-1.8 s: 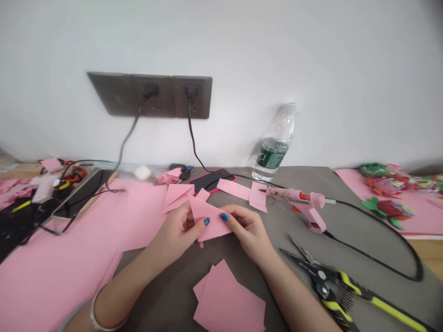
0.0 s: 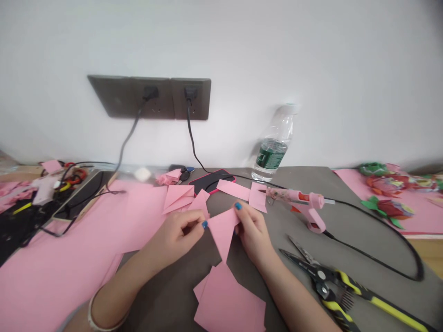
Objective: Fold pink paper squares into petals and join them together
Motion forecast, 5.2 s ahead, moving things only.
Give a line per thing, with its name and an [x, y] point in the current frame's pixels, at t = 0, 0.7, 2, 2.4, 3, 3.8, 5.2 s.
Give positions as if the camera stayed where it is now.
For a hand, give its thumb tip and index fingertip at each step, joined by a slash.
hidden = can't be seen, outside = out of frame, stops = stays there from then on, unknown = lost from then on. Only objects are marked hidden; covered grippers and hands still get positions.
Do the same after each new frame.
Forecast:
pink paper square: [230, 302] [230, 302] [230, 302] [230, 302] [230, 302] [226, 299] [200, 205]
left hand: [200, 223]/[190, 233] [190, 208]/[186, 217] outside unknown
right hand: [236, 201]/[237, 225] [219, 206]/[221, 213] unknown

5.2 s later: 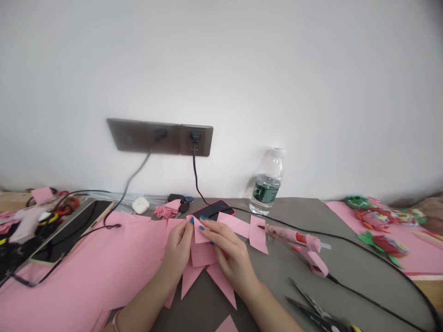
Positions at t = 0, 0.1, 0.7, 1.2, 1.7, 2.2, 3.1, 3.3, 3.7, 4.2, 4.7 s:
pink paper square: [203, 244] [203, 244] [204, 242] [196, 244] [203, 245] [207, 246] [215, 239] [213, 233] [212, 228] [213, 231] [210, 237]
left hand: [198, 218]/[196, 236] [195, 218]/[197, 229] [195, 222]/[197, 216] [193, 218]/[197, 215] [200, 219]/[210, 224] [205, 223]/[216, 222] [202, 220]/[201, 224] [201, 219]/[197, 230] [204, 223]/[205, 241] [207, 227]/[206, 243] [209, 232]/[204, 252]
right hand: [218, 238]/[198, 229] [216, 239]/[198, 231] [219, 235]/[202, 221] [207, 252]/[189, 238] [208, 237]/[206, 242] [212, 234]/[209, 233] [225, 223]/[220, 222] [225, 220]/[225, 226] [221, 225]/[221, 222] [220, 226]/[221, 224] [225, 232]/[220, 241]

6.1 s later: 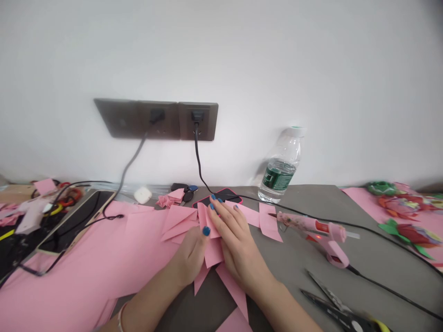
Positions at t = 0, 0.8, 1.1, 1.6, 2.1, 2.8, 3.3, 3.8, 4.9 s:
pink paper square: [210, 236] [215, 234] [214, 231] [220, 241] [226, 237] [227, 240] [227, 242] [231, 244] [228, 248]
left hand: [209, 225]/[214, 245] [210, 229]/[223, 216] [222, 230]/[225, 212] [224, 241]/[229, 244] [229, 238]/[235, 223] [224, 234]/[236, 235] [223, 234]/[226, 254] [222, 240]/[215, 261] [226, 241]/[235, 241]
right hand: [224, 232]/[205, 208] [223, 226]/[211, 207] [222, 229]/[209, 211] [223, 227]/[214, 223] [231, 220]/[220, 225] [225, 223]/[211, 223] [225, 225]/[212, 227] [231, 216]/[217, 223] [229, 224]/[210, 212]

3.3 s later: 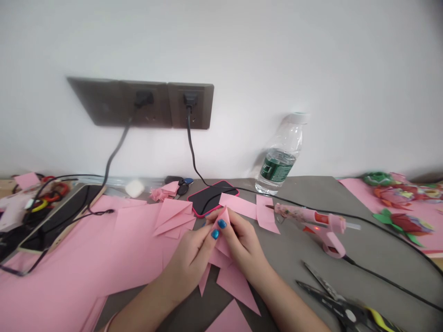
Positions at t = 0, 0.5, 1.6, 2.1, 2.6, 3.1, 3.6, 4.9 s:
pink paper square: [222, 236] [226, 239] [223, 243] [222, 242] [223, 244] [222, 246] [222, 244] [220, 237]
left hand: [218, 228]/[221, 249] [217, 234]/[209, 256] [221, 235]/[230, 234] [222, 236]/[233, 236] [220, 234]/[225, 253] [216, 232]/[209, 257] [218, 233]/[216, 250] [216, 226]/[224, 216]
right hand: [220, 219]/[206, 221] [227, 210]/[211, 217] [224, 218]/[204, 205] [223, 222]/[205, 204] [225, 220]/[204, 210] [222, 217]/[210, 220] [223, 214]/[221, 224] [218, 214]/[214, 220]

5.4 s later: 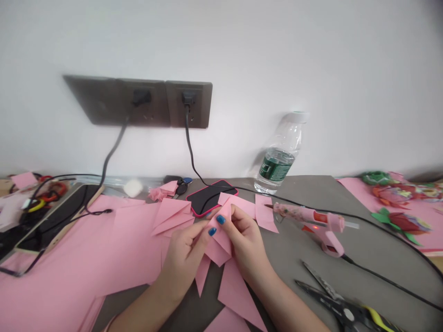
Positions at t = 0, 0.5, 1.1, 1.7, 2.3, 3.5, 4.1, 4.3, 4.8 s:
pink paper square: [219, 240] [217, 235] [223, 234] [226, 217] [222, 247] [222, 218] stops
left hand: [213, 226]/[223, 225] [210, 225]/[216, 238] [211, 231]/[220, 232] [210, 233]/[226, 221] [205, 216]/[207, 218] [201, 223]/[205, 214] [198, 218]/[200, 213] [203, 224]/[204, 210] [201, 219]/[205, 211]
right hand: [218, 214]/[216, 222] [224, 208]/[213, 210] [245, 199]/[236, 204] [224, 214]/[223, 216] [210, 222]/[213, 222] [228, 204]/[230, 216] stops

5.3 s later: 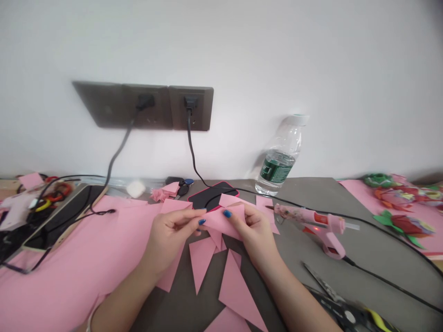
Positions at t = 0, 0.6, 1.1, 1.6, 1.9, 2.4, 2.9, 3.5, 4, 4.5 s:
left hand: [203, 217]/[206, 212] [205, 215]/[206, 213] [194, 205]/[198, 208] [203, 214]/[206, 211] [199, 217]/[209, 207] [205, 222]/[209, 213] [198, 217]/[211, 206] [202, 221]/[213, 212] [202, 221]/[214, 217] [201, 220]/[212, 221]

